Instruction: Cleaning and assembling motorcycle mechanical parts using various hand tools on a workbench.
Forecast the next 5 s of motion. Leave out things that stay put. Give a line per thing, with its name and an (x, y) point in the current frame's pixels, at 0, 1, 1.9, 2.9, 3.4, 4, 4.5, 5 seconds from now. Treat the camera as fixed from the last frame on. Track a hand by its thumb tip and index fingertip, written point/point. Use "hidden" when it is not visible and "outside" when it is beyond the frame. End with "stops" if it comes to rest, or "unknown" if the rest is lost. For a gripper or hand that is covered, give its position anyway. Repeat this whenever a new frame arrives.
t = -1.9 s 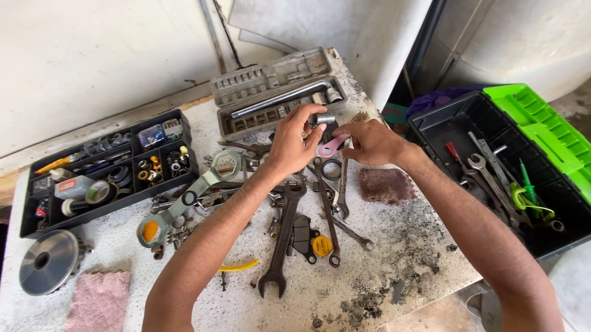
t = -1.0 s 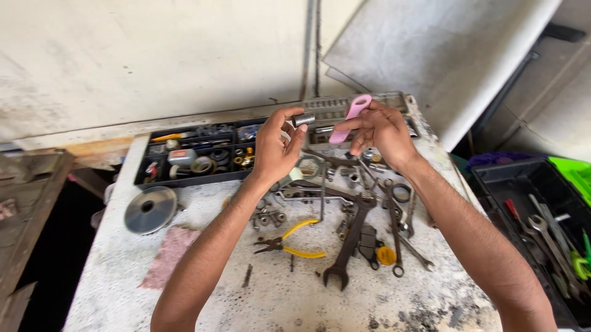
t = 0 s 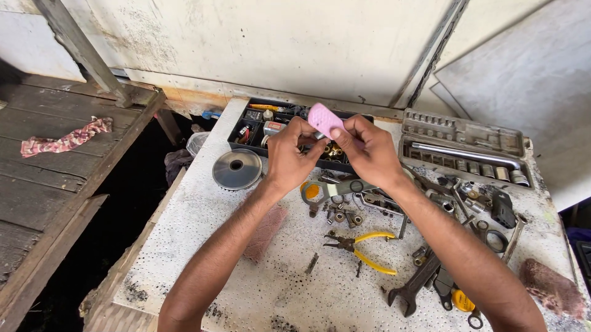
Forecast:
small steel socket: (319, 136) (336, 133) (365, 148) (551, 209) (535, 198) (491, 164) (399, 142) hidden
pink wire brush: (331, 125) (385, 148) (423, 152) (569, 222) (563, 237) stops
small dirty pink rag: (552, 288) (552, 288) (552, 288) (552, 288) (555, 271) (500, 171) (421, 144) (372, 147)
left hand: (324, 139)/(315, 129) (323, 126)/(342, 125) (355, 133)/(372, 146) (546, 214)/(543, 203) (535, 205)/(535, 196) (486, 171)/(489, 165) (402, 149)/(390, 137) (361, 155)/(343, 150)
right hand: (335, 133)/(340, 137) (386, 158)/(390, 166) (427, 164)/(431, 168) (557, 236)/(557, 232) (553, 270)/(561, 267) (498, 162)/(499, 156) (434, 125)/(419, 134) (365, 147)/(370, 145)

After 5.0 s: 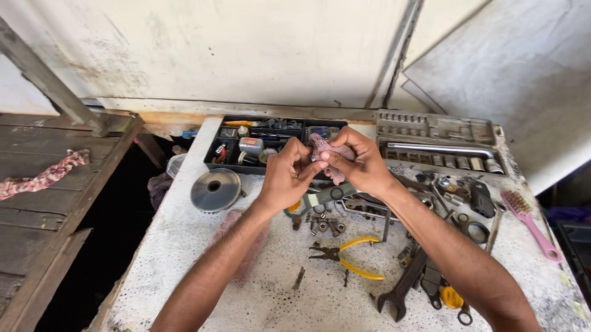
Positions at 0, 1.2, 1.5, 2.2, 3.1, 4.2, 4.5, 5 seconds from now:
small steel socket: hidden hidden (319, 161) hidden (269, 140) (300, 160) (306, 159) (318, 156)
small dirty pink rag: (331, 155) (328, 147) (328, 149) (321, 149) (342, 155) (325, 145) (309, 157) (329, 142)
left hand: (324, 163)/(306, 160) (318, 160)/(307, 151) (315, 168)/(307, 163) (315, 164)/(302, 157) (278, 143)/(273, 135) (292, 155)/(295, 151) (288, 155)/(293, 160) (302, 153)/(313, 154)
right hand: (324, 155)/(330, 153) (323, 153)/(330, 148) (324, 154)/(330, 151) (318, 155)/(326, 150) (353, 135)/(338, 137) (328, 137)/(321, 129) (304, 170)/(303, 155) (340, 133)/(331, 135)

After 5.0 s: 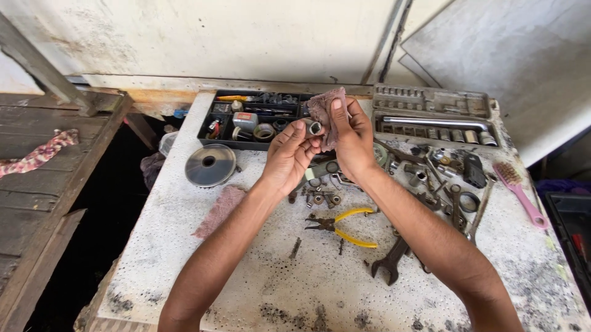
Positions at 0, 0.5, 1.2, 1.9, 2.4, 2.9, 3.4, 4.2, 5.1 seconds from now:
small steel socket: (315, 127) (412, 127) (509, 150) (521, 150) (503, 137) (462, 120) (371, 106) (329, 116) (345, 115)
small dirty pink rag: (327, 113) (463, 132) (506, 211) stops
thin metal rod: hidden hidden hidden hidden hidden (487, 142) (409, 126) (343, 119) (365, 123)
left hand: (299, 125)/(311, 125) (407, 115)/(407, 122) (511, 138)/(502, 146) (526, 140)/(517, 147) (506, 127)/(495, 134) (460, 107)/(453, 116) (361, 95)/(372, 102) (323, 110)/(325, 112) (341, 116)/(345, 107)
right hand: (338, 103)/(328, 105) (483, 112)/(463, 119) (536, 178)/(543, 184) (529, 185)/(529, 187) (540, 160)/(531, 150) (479, 153)/(472, 139) (405, 137)/(399, 121) (357, 129)/(346, 123) (368, 132)/(363, 124)

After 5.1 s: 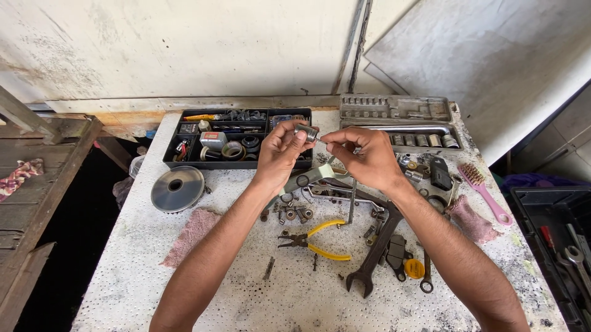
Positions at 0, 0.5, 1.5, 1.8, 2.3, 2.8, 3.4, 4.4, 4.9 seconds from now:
small steel socket: (307, 133) (305, 133) (383, 138) (431, 149) (449, 144) (422, 130) hidden hidden hidden
thin metal rod: (322, 142) (320, 144) (459, 169) (497, 189) (496, 210) stops
left hand: (302, 134)/(306, 125) (305, 135)/(306, 124) (381, 127)/(383, 126) (437, 139)/(437, 136) (450, 144)/(451, 134) (425, 137)/(427, 121) (383, 149)/(383, 128) (384, 148)/(381, 133) (365, 157)/(366, 134)
right hand: (330, 148)/(325, 141) (331, 152)/(323, 145) (447, 146)/(444, 138) (485, 172)/(484, 163) (474, 166)/(469, 165) (425, 138)/(424, 124) (406, 139)/(406, 122) (394, 144)/(394, 131) (389, 157)/(390, 140)

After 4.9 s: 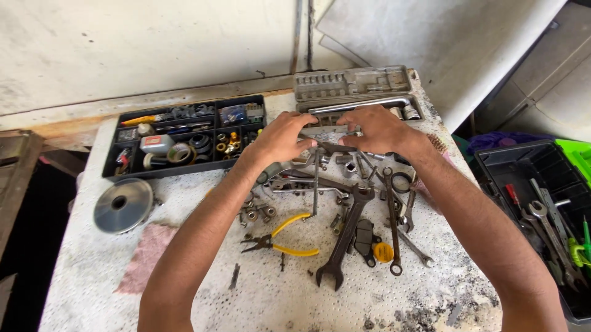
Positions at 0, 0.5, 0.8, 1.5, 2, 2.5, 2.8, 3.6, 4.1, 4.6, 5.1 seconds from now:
small dirty pink rag: (422, 189) (422, 189) (422, 189) (422, 189) (422, 189) (422, 189) (424, 189) (306, 127) (286, 125) (327, 74) (240, 92)
large silver double-ended ring wrench: (272, 171) (272, 171) (251, 178) (251, 175) (297, 142) (387, 125) (404, 126) (344, 108) (256, 134) (212, 134) (233, 127)
left hand: (316, 146)/(315, 121) (260, 173)/(256, 147) (238, 193)/(230, 181) (240, 191)/(228, 186) (276, 155)/(275, 143) (361, 140)/(360, 123) (378, 140)/(379, 124) (308, 130)/(295, 105) (242, 155)/(220, 138) (208, 157)/(185, 135) (244, 155)/(227, 147)
right hand: (340, 143)/(341, 124) (283, 170)/(282, 150) (271, 178)/(274, 164) (278, 171)/(283, 164) (324, 135)/(326, 132) (433, 141)/(444, 140) (423, 207)/(434, 193) (327, 135)/(304, 104) (307, 127)/(271, 110) (340, 89)/(311, 65) (259, 104)/(224, 73)

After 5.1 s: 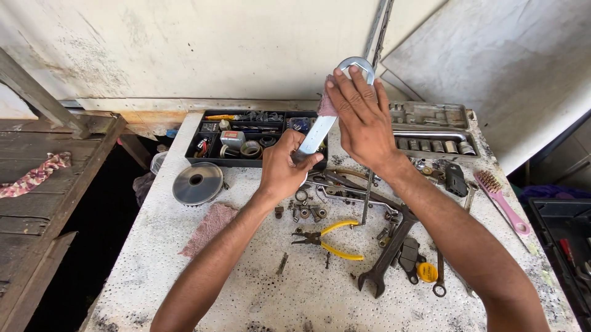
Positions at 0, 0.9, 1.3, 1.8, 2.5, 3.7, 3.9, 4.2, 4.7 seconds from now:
small dirty pink rag: (329, 101) (318, 111) (311, 161) (341, 100) (314, 109) (473, 171) (492, 202) (489, 224) (489, 224)
large silver double-ended ring wrench: (319, 128) (303, 105) (285, 103) (285, 121) (311, 144) (406, 126) (428, 137) (443, 154) (451, 158)
left hand: (320, 155)/(307, 145) (301, 109)/(309, 112) (278, 103)/(286, 103) (272, 107)/(300, 106) (304, 120)/(321, 109) (424, 105)/(410, 116) (453, 120)/(437, 125) (465, 148)/(458, 140) (465, 147)/(473, 144)
right hand: (344, 113)/(327, 84) (337, 123)/(316, 96) (331, 168)/(306, 149) (361, 118)/(339, 89) (320, 127)/(313, 98) (488, 160)/(481, 151) (503, 184)/(504, 175) (499, 199)/(503, 204) (504, 205)/(510, 201)

